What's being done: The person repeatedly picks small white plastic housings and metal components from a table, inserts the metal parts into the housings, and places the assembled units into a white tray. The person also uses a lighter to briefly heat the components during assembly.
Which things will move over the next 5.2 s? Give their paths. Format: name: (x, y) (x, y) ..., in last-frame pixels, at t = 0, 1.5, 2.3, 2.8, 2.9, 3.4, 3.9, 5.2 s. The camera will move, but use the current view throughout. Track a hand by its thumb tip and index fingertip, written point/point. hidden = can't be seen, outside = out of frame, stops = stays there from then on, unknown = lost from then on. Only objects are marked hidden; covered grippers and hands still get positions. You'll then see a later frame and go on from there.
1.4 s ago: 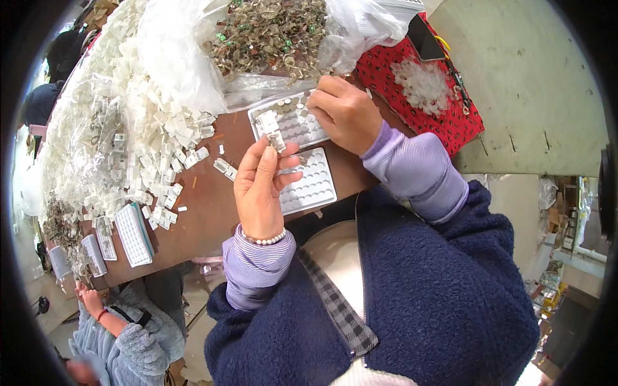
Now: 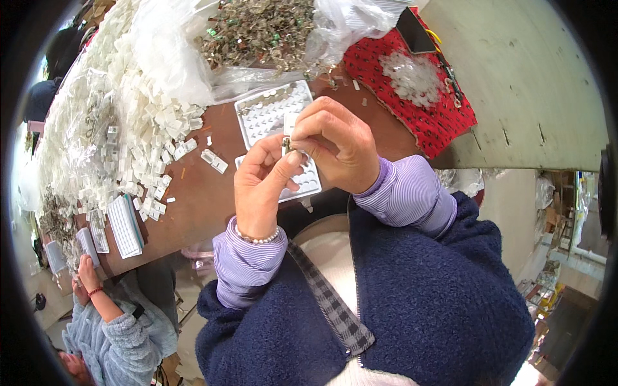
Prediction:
white plastic housing with wired circuit board: (289, 133) (326, 112) (341, 142) (362, 140) (342, 124) (370, 136) (340, 151) (309, 163)
left hand: (293, 156)/(291, 138) (316, 116)/(327, 119) (332, 142)/(338, 131) (347, 138)/(353, 134) (335, 125)/(340, 118) (369, 147)/(373, 124) (333, 152)/(344, 138) (300, 141)/(316, 126)
right hand: (300, 141)/(305, 137) (339, 131)/(345, 119) (348, 147)/(352, 135) (373, 154)/(381, 143) (382, 150)/(384, 143) (419, 117)/(421, 114) (368, 157)/(377, 154) (370, 78)/(370, 67)

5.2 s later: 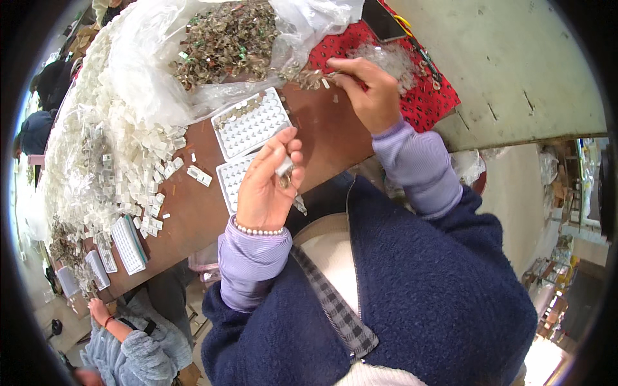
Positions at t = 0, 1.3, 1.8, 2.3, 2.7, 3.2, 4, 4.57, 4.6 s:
white plastic housing: (199, 175) (199, 175) (199, 175) (194, 170) (239, 150) (232, 152) (226, 162) (227, 133) (224, 132)
small circuit board with copper wire: (326, 75) (253, 145) (253, 148) (248, 127) (249, 148) (245, 160) (241, 161) (234, 142) (231, 140)
left hand: (271, 146)/(287, 130) (240, 151)/(237, 142) (255, 159)/(247, 149) (191, 176)/(188, 163) (238, 164)/(238, 148) (242, 166)/(227, 156) (242, 168)/(235, 160) (230, 147)/(235, 142) (222, 144)/(228, 138)
right hand: (334, 73)/(332, 63) (264, 153)/(260, 134) (267, 151)/(268, 148) (258, 132)/(253, 127) (263, 147)/(259, 145) (255, 157)/(261, 161) (264, 158)/(264, 155) (273, 118)/(268, 111) (274, 105)/(267, 96)

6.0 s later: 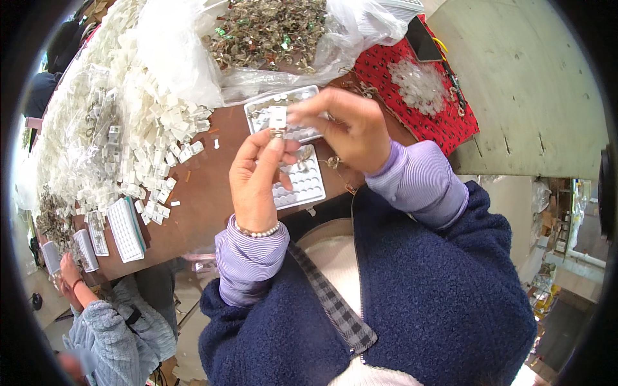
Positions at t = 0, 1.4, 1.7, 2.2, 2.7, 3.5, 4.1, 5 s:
white plastic housing: (278, 121) (298, 134) (305, 142) (308, 139) (323, 138) (335, 155) (341, 160) (300, 189)
left hand: (275, 142)/(280, 131) (288, 147)/(296, 144) (298, 154)/(301, 142) (295, 142)/(310, 152) (318, 141)/(321, 125) (327, 154)/(335, 145) (332, 155)/(338, 165) (333, 177)/(335, 158)
right hand: (305, 121)/(298, 112) (301, 136)/(305, 121) (312, 137)/(320, 131) (319, 160)/(335, 151) (415, 107)/(417, 105) (348, 148)/(354, 142) (351, 158)/(354, 161) (342, 178)/(333, 157)

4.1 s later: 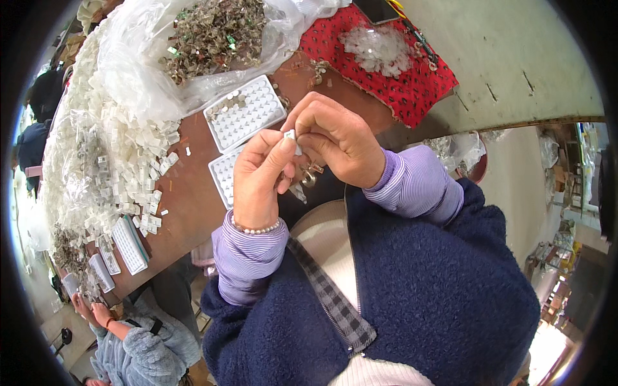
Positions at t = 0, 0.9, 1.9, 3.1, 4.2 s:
white plastic housing: (292, 140) (256, 177) (235, 179) (219, 189) (227, 178)
white plastic housing: (168, 162) (168, 162) (168, 162) (232, 150) (246, 147)
small circuit board with copper wire: hidden (285, 148) (268, 152) (250, 157) (257, 149)
left hand: (281, 138)/(292, 146) (289, 158)/(284, 140) (262, 161)/(250, 137) (246, 166)/(235, 157) (247, 153)/(251, 147)
right hand: (303, 136)/(303, 138) (296, 158)/(285, 139) (280, 151)/(283, 144) (263, 160)/(264, 155) (286, 150)/(287, 146)

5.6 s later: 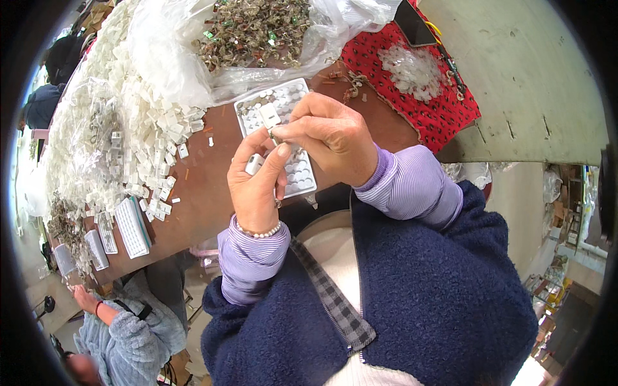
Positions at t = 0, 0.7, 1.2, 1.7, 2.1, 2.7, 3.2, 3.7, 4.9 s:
white plastic housing: (254, 164) (233, 159) (258, 163) (266, 169) (258, 167) (272, 133) (304, 147) (291, 162) (274, 171)
white plastic housing: (270, 118) (236, 116) (276, 124) (295, 140) (287, 142) (304, 107) (353, 127) (343, 146) (320, 162)
small circuit board with copper wire: (275, 136) (249, 131) (280, 140) hidden hidden hidden hidden hidden hidden
left hand: (281, 147)/(270, 128) (247, 135)/(255, 128) (285, 153)/(284, 143) (289, 154)/(296, 146) (282, 142)/(285, 144) (289, 112)/(295, 104) (325, 132)/(332, 120) (323, 148)/(331, 130) (304, 157)/(310, 147)
right hand: (289, 135)/(278, 129) (279, 96)/(273, 93) (293, 145)/(292, 135) (300, 139)/(300, 124) (302, 159)/(316, 151) (403, 94)/(405, 90) (420, 90)/(422, 91) (365, 118)/(360, 116) (330, 159)/(340, 156)

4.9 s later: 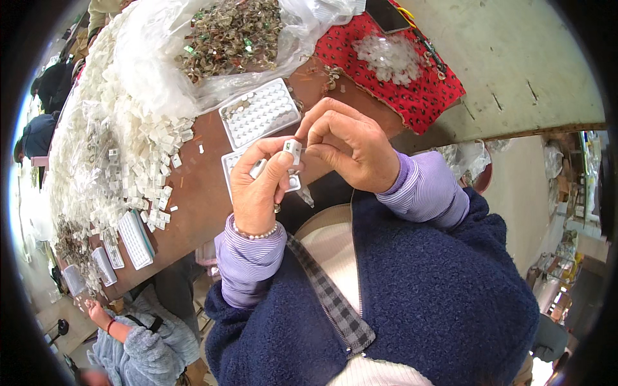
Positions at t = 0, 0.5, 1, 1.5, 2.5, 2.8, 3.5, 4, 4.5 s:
white plastic housing: (258, 168) (280, 152) hidden hidden hidden hidden hidden hidden hidden
white plastic housing: (292, 150) (312, 134) (255, 157) (240, 170) hidden hidden (245, 170) (267, 180) (237, 181)
white plastic housing: hidden hidden hidden hidden hidden (237, 149) (253, 147) (275, 157) (259, 151)
small circuit board with copper wire: hidden hidden (303, 53) (272, 135) (220, 156) (250, 151) (271, 156) hidden hidden
left hand: (284, 151)/(291, 141) (308, 140)/(310, 136) (239, 126)/(260, 130) (267, 148)/(268, 141) (212, 157)/(209, 150) (236, 156)/(232, 144) (271, 166)/(257, 158) (288, 170)/(273, 166) (259, 157)/(261, 158)
right hand: (309, 149)/(318, 145) (323, 138)/(327, 135) (311, 57)/(311, 60) (289, 139)/(288, 130) (242, 154)/(241, 147) (260, 154)/(268, 149) (283, 160)/(287, 157) (306, 172)/(305, 169) (289, 154)/(290, 150)

